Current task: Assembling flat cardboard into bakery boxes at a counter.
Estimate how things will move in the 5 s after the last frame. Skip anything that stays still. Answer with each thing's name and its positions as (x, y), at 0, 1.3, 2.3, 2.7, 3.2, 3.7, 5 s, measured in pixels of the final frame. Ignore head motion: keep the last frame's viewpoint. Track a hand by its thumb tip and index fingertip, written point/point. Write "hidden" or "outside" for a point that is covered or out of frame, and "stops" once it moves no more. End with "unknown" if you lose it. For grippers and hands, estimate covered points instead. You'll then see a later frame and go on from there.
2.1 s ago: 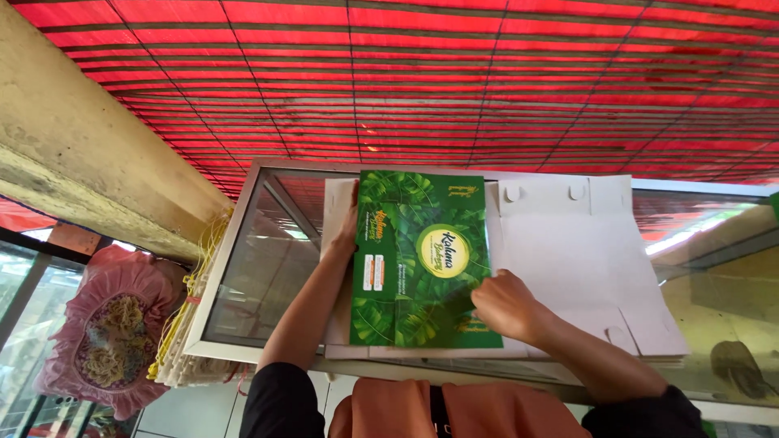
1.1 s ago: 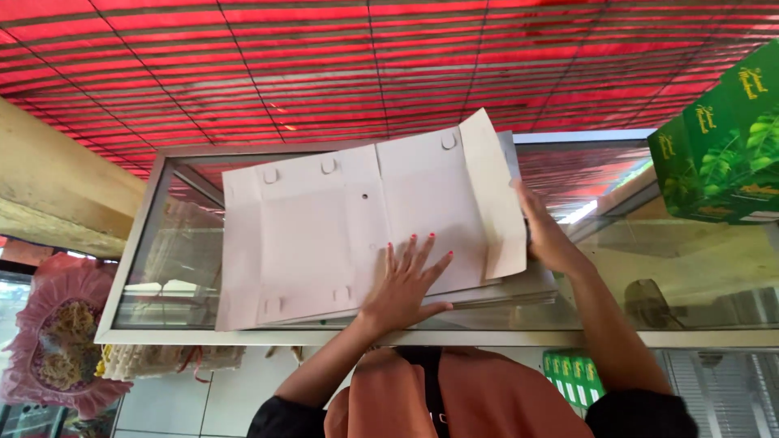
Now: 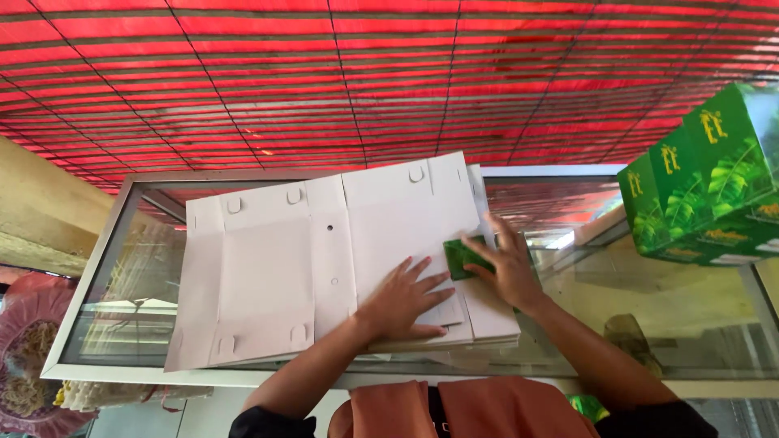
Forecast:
green and white cardboard bakery box blank: (341, 258) (353, 252) (346, 250) (344, 250) (345, 249) (341, 251) (392, 208)
left hand: (443, 334)/(452, 287) (388, 300)/(413, 288) (409, 254)/(400, 255) (409, 255)/(402, 247) (414, 251)/(411, 223) (400, 258)/(403, 232) (396, 279)/(411, 252)
right hand: (467, 267)/(470, 234) (475, 291)/(466, 278) (468, 291)/(451, 273) (466, 293)/(452, 273) (457, 308)/(442, 274) (407, 335)/(384, 292) (458, 237)/(469, 216)

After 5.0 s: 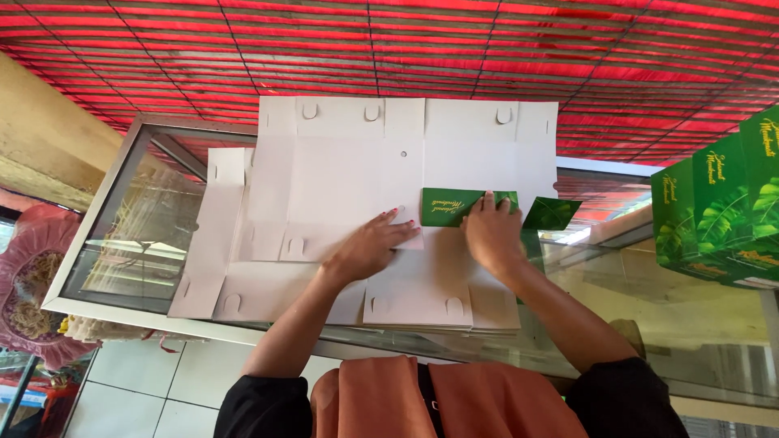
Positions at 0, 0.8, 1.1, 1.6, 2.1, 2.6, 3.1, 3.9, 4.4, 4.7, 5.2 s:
green and white cardboard bakery box blank: (405, 181) (398, 211) (400, 211) (398, 213) (401, 211) (406, 208) (411, 203) (440, 192) (441, 193) (449, 196) (452, 197)
left hand: (399, 254)/(418, 230) (393, 256)/(410, 240) (396, 253)/(408, 228) (392, 234)/(394, 200) (383, 228)/(391, 200) (391, 244)/(391, 206) (394, 304)/(410, 229) (402, 286)/(423, 248) (387, 281)/(410, 254) (378, 275)/(406, 253) (385, 225)/(382, 208)
right hand: (468, 222)/(483, 202) (415, 263)/(418, 248) (412, 255)/(419, 250) (413, 255)/(394, 233) (403, 272)/(380, 257) (417, 257)/(391, 242) (430, 252)/(412, 224) (460, 241)/(450, 219) (438, 246)/(430, 229) (443, 267)/(442, 235) (418, 233)/(431, 197)

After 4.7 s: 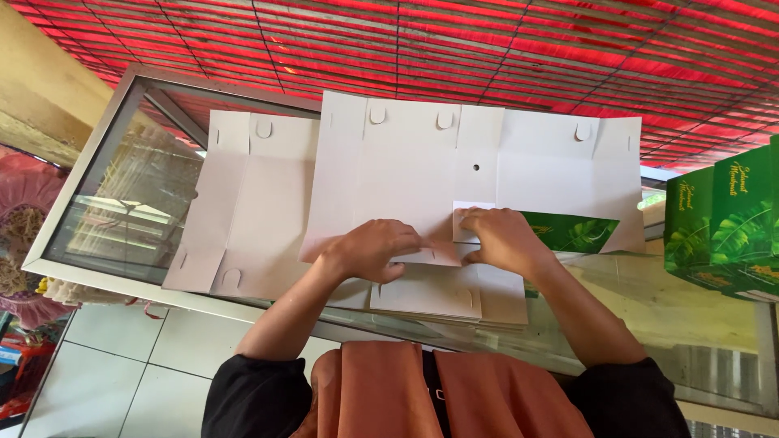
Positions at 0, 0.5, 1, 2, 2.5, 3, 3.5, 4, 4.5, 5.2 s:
left hand: (398, 266)/(428, 246) (408, 216)/(406, 197) (411, 206)/(417, 180) (404, 190)/(415, 171) (405, 204)/(416, 187) (326, 289)/(380, 218) (337, 213)/(351, 197) (348, 214)/(362, 170) (371, 213)/(380, 184) (368, 210)/(367, 174)
right hand: (463, 262)/(463, 229) (442, 226)/(457, 190) (445, 229)/(416, 210) (426, 240)/(401, 221) (391, 252)/(378, 226) (406, 240)/(397, 219) (408, 235)/(397, 221) (406, 235)/(398, 224) (392, 240)/(377, 210) (395, 237)/(379, 212)

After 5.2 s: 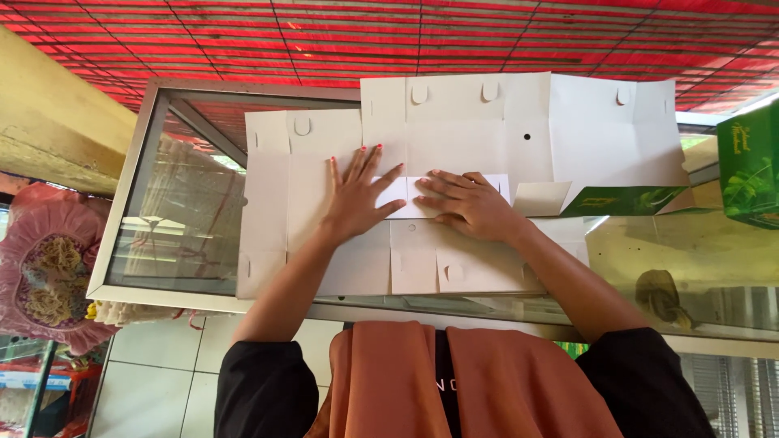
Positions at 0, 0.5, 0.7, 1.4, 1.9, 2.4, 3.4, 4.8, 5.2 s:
green and white cardboard bakery box blank: (525, 158) (508, 195) (506, 194) (507, 193) (510, 193) (505, 195) (509, 198) (505, 193) (455, 185)
left hand: (403, 198)/(397, 162) (364, 165)/(332, 119) (349, 171)/(349, 147) (367, 186)/(373, 179) (383, 180)/(380, 172) (378, 179)/(376, 151) (372, 185)/(382, 180) (402, 201)/(404, 166) (348, 200)/(350, 167)
right hand: (435, 222)/(416, 199) (434, 274)/(403, 250) (426, 272)/(400, 250) (425, 270)/(401, 249) (427, 270)/(403, 249) (441, 234)/(434, 228) (450, 192)/(462, 172) (456, 199)/(437, 185) (462, 194)/(452, 188)

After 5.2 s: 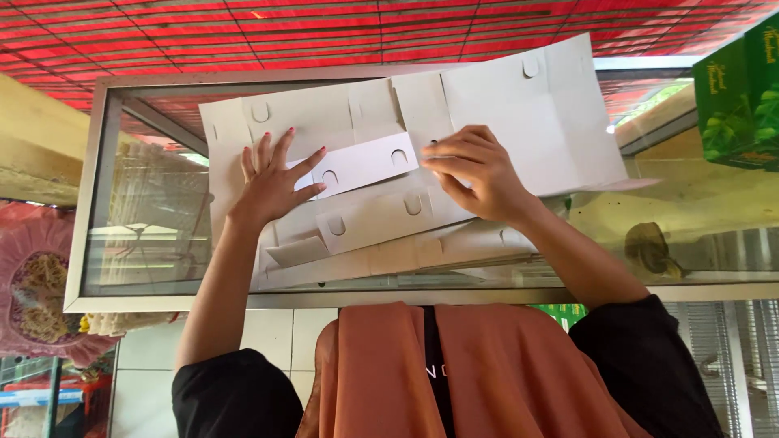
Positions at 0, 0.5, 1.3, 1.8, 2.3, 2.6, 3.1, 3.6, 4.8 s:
green and white cardboard bakery box blank: (436, 161) (437, 153) (419, 177) (414, 168) (371, 180) (393, 176) (398, 185) (401, 186) (400, 192)
left hand: (327, 189)/(325, 154) (324, 170)/(317, 133) (361, 124)/(363, 109) (369, 144)/(362, 134) (347, 142)/(332, 133) (373, 151)/(367, 128) (393, 164)/(389, 156) (394, 164)/(415, 143) (404, 171)/(432, 146)
right hand: (440, 169)/(428, 165) (495, 194)/(487, 152) (464, 225)/(451, 214) (463, 220)/(452, 212) (463, 271)/(431, 241) (475, 206)/(454, 178) (466, 157)/(460, 145) (516, 108)/(517, 85) (477, 157)/(448, 136)

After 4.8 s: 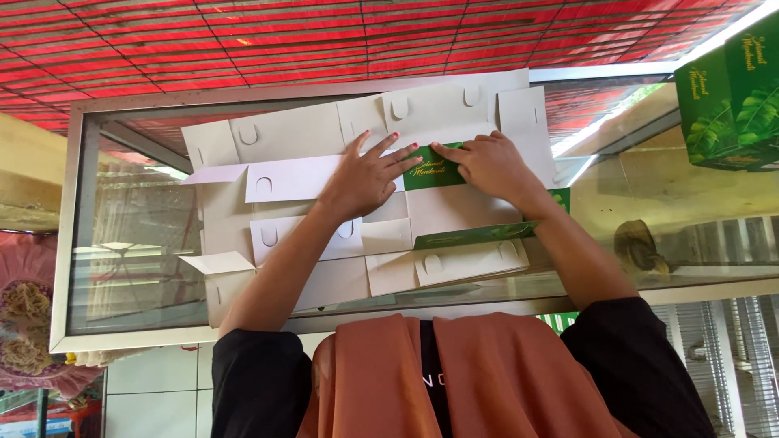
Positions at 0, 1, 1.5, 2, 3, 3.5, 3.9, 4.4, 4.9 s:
green and white cardboard bakery box blank: (389, 203) (392, 202) (393, 201) (393, 201) (355, 179) (376, 170) (410, 169) (391, 187) (384, 182)
left hand: (393, 183)/(419, 157) (391, 184)/(420, 157) (389, 183)/(419, 156) (413, 205)/(420, 154) (367, 158)/(362, 133) (454, 176)/(451, 165) (520, 158)/(510, 152) (504, 122)/(503, 107) (492, 126)/(487, 117)
right hand: (464, 165)/(434, 146) (551, 144)/(533, 132) (531, 158)/(522, 143) (542, 148)/(526, 135) (555, 110)/(553, 110) (548, 113)/(546, 112) (570, 98)/(581, 61) (505, 144)/(536, 87) (515, 133)/(521, 106)

